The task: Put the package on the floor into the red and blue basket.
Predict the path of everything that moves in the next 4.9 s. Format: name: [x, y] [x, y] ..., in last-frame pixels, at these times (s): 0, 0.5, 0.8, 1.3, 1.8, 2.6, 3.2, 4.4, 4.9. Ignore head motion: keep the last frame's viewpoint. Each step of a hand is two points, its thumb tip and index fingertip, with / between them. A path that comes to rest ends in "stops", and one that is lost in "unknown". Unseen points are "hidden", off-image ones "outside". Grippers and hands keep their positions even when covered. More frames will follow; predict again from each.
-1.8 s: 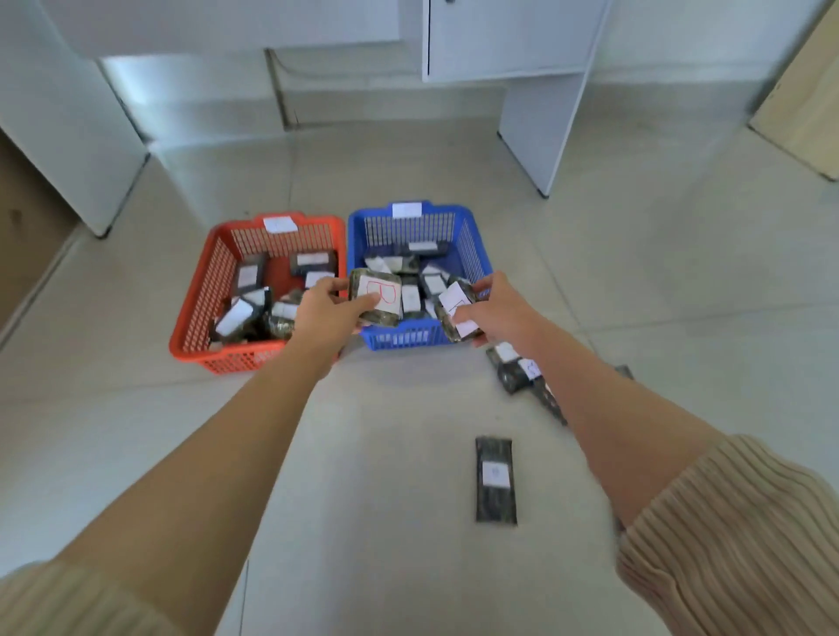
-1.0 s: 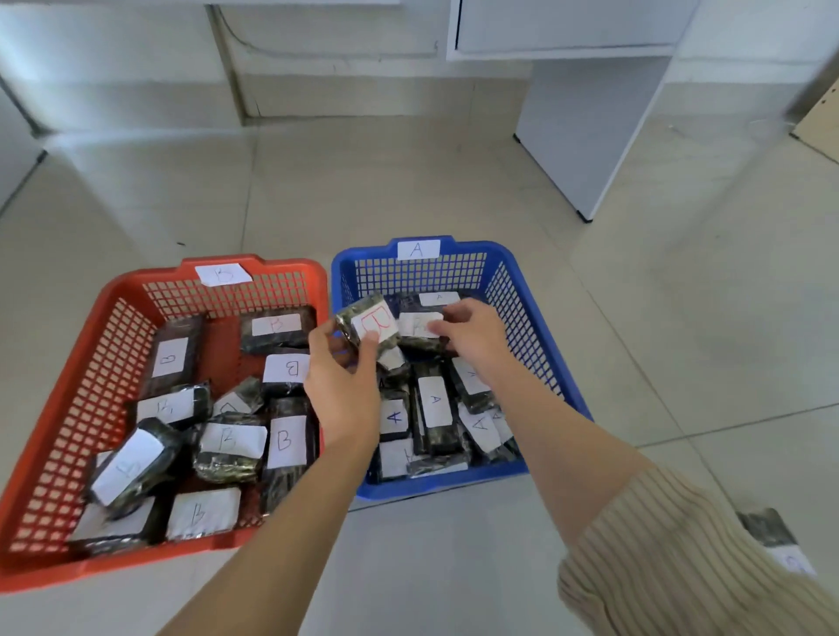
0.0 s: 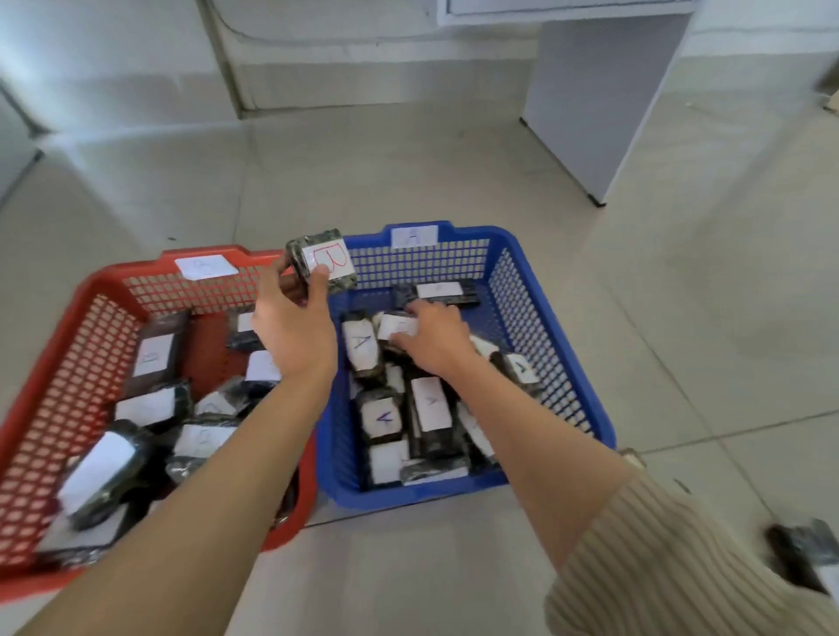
small package with red B label: [324, 260] [237, 361] [263, 371] [276, 380] stops
small dark package with white label: [396, 328] [405, 309] [293, 285] [263, 323] [278, 318] stops
pale olive package labelled B: [604, 496] [604, 496] [604, 496] [604, 496] [604, 496] [626, 484] [688, 420] [16, 485] [202, 445]
black package with bold blue B label: [640, 549] [640, 549] [640, 549] [640, 549] [640, 549] [654, 547] [774, 455] [249, 448] [262, 459]
left hand: [314, 261]/[293, 254] [222, 352]/[197, 350] [250, 366]/[231, 363] [257, 374]/[248, 373] [298, 324]/[289, 312] [632, 504]/[607, 471] [691, 444]/[662, 434] outside [193, 474]/[185, 468]
right hand: [395, 327]/[411, 302] [404, 298]/[418, 290] [301, 276]/[314, 268] [278, 312]/[278, 295] [413, 304]/[409, 267] [650, 537]/[670, 488] [803, 457]/[822, 452] [220, 391]/[226, 381] [264, 401]/[277, 370]

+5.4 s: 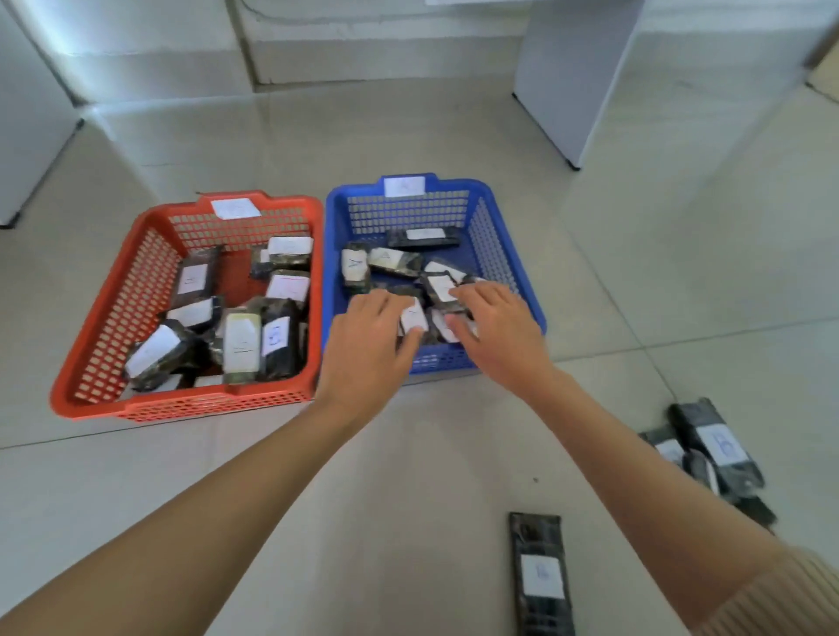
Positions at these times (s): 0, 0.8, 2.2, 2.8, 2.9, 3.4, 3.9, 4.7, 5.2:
long flat black package labelled B: [540, 574] [540, 587] [182, 275] [193, 285] [194, 287] [202, 294] stops
dark wrapped package labelled B: [666, 449] [654, 467] [233, 267] [156, 287] [143, 298] stops
flat black package labelled B: [657, 455] [657, 455] [657, 455] [657, 455] [657, 455] [657, 455] [657, 455] [656, 384] [224, 279]
grey-black package with blue B label: [718, 446] [718, 446] hidden hidden hidden hidden hidden [734, 384] [338, 255]
left hand: [416, 326]/[408, 307] [515, 555]/[577, 537] [163, 284]/[153, 273] [104, 327]/[87, 303] [101, 329]/[86, 299] [262, 274]/[253, 251] [611, 376]/[599, 367] [656, 387]/[631, 391] [226, 286]/[210, 279]
right hand: [448, 314]/[454, 304] [613, 446]/[636, 417] [245, 282]/[255, 251] [175, 296]/[178, 268] [166, 302]/[164, 277] [299, 281]/[309, 257] [666, 394]/[674, 382] [725, 404]/[746, 408] [324, 283]/[351, 270]

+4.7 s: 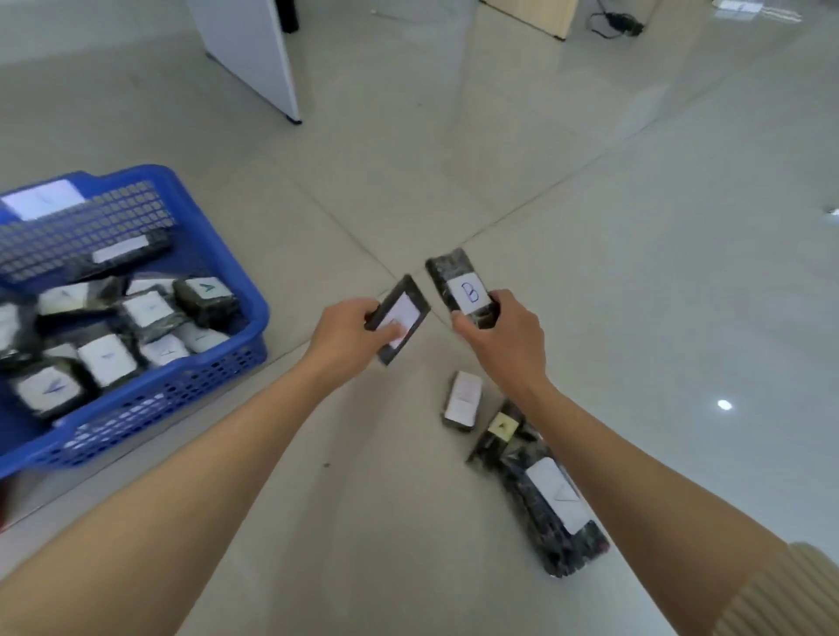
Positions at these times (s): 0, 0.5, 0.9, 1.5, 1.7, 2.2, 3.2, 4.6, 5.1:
flat black package labelled B: [400, 319] outside outside outside outside outside stops
grey-black package with blue B label: [461, 288] outside outside outside stops
small narrow package labelled B: [461, 399] hidden hidden hidden hidden hidden [393, 306] outside outside
slim package with yellow A label: [498, 431] hidden hidden hidden hidden hidden [480, 425] hidden hidden
left hand: [399, 321]/[378, 336] outside outside outside outside [280, 288]/[269, 271] [416, 333]/[393, 275] outside outside
right hand: [455, 311]/[475, 306] outside outside outside outside [322, 295]/[335, 272] [463, 398]/[481, 372] outside outside

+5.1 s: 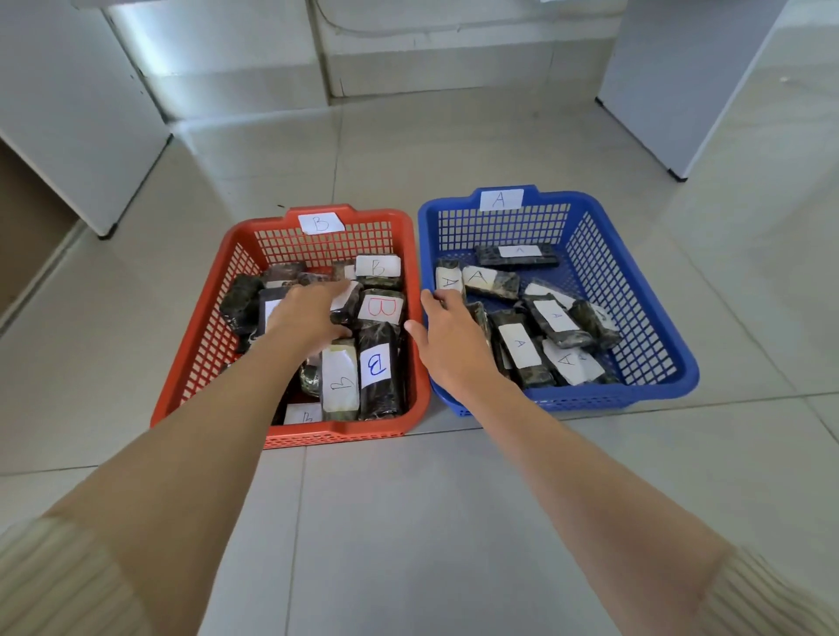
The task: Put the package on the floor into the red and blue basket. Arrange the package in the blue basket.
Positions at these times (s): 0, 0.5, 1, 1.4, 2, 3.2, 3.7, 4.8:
large black package labelled A: outside outside outside outside outside [176, 295] [329, 261] [480, 290]
thin dark package with white label: hidden hidden hidden outside outside [306, 293] hidden [276, 311]
left hand: [348, 328]/[342, 273] [527, 297]/[515, 276] outside outside outside [157, 297]/[156, 319] [308, 257]/[315, 273] [460, 284]/[426, 252]
right hand: [408, 314]/[425, 280] [592, 326]/[596, 307] outside outside outside [309, 298]/[316, 275] [332, 233]/[339, 245] [493, 257]/[505, 272]

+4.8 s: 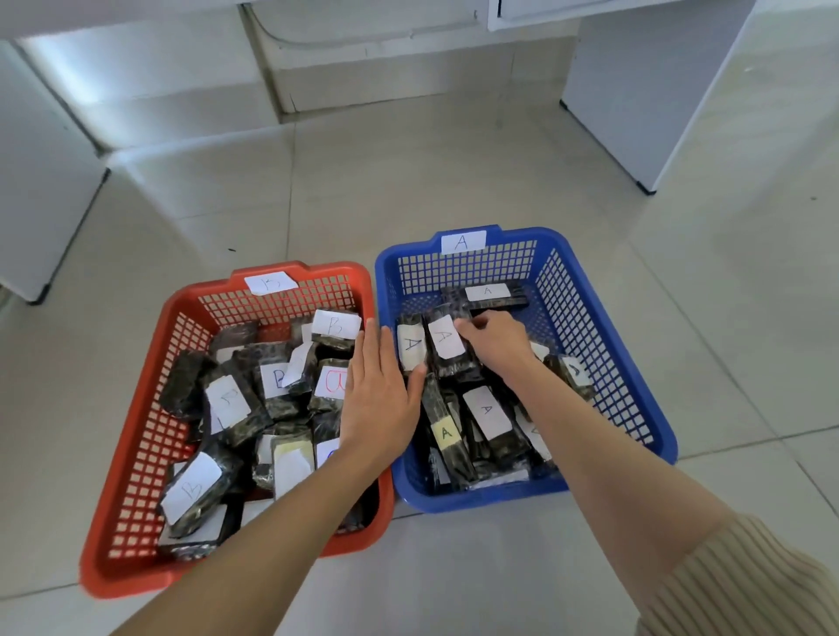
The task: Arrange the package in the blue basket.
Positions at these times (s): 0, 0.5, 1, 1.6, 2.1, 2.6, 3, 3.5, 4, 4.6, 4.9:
large black package labelled A: [448, 340] [463, 325] [441, 273] [424, 263] [434, 251] [430, 250] [431, 249] [432, 248] [433, 253] stops
long black package labelled A: [486, 295] [486, 295] [491, 293] [502, 269] [504, 292] [489, 303] [512, 292] [512, 308] [507, 289] [514, 303] [511, 296]
left hand: [421, 358]/[383, 319] [455, 317]/[451, 291] [437, 264]/[427, 257] [419, 250]/[398, 243] [427, 240]/[408, 235] [422, 239]/[404, 232] [423, 240]/[403, 231] [423, 240]/[403, 232] [426, 246]/[404, 231] [428, 250]/[405, 233] [432, 252]/[410, 235]
right hand: [458, 313]/[473, 322] [459, 307]/[464, 314] [499, 277]/[518, 278] [530, 257]/[541, 245] [520, 307]/[525, 275] [468, 329]/[461, 300] [506, 311]/[497, 288] [501, 324]/[502, 293] [504, 318]/[504, 287] [516, 338]/[494, 302] [495, 317]/[493, 286]

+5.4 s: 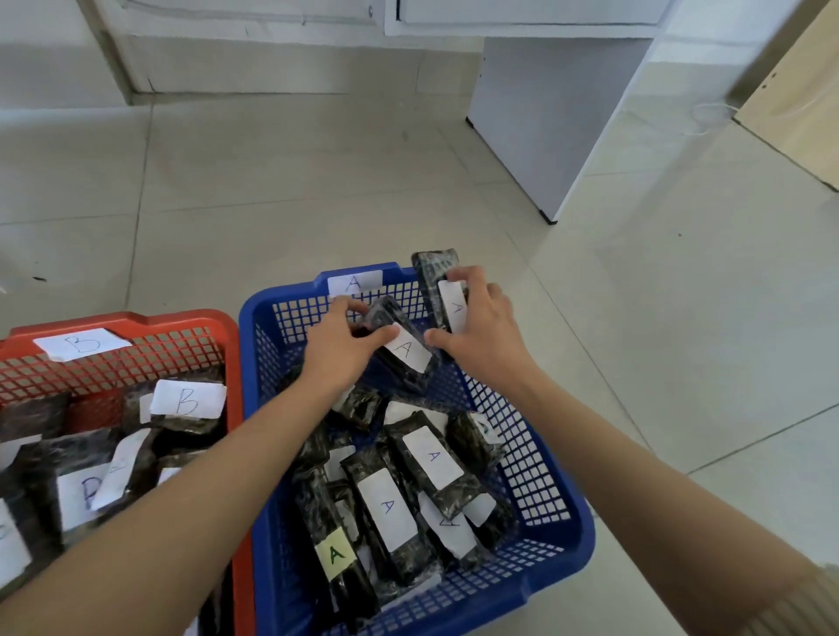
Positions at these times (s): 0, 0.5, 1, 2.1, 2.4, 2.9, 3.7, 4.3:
large black package labelled A: [402, 345] [420, 340] stops
long black package labelled A: [444, 294] [455, 321] [431, 321] [422, 360] hidden hidden hidden hidden
olive-black package labelled A: [357, 403] [357, 403] [357, 403] [398, 313] [427, 318] [433, 311] [434, 322] [434, 322]
short olive-black package labelled A: [299, 418] [299, 418] [299, 418] [307, 412] [355, 373] [361, 346] [295, 371] [296, 372]
left hand: [399, 322]/[371, 307] [404, 315]/[403, 297] [305, 321]/[302, 274] [301, 422]/[327, 393] [345, 378]/[354, 353] [363, 350]/[353, 335] [257, 310]/[248, 283] [252, 310]/[251, 284]
right hand: [428, 327]/[445, 276] [441, 350]/[460, 303] [415, 345]/[423, 297] [426, 322]/[419, 304] [422, 349]/[443, 317] [426, 336]/[439, 312] [294, 356]/[312, 356] [323, 446]/[333, 437]

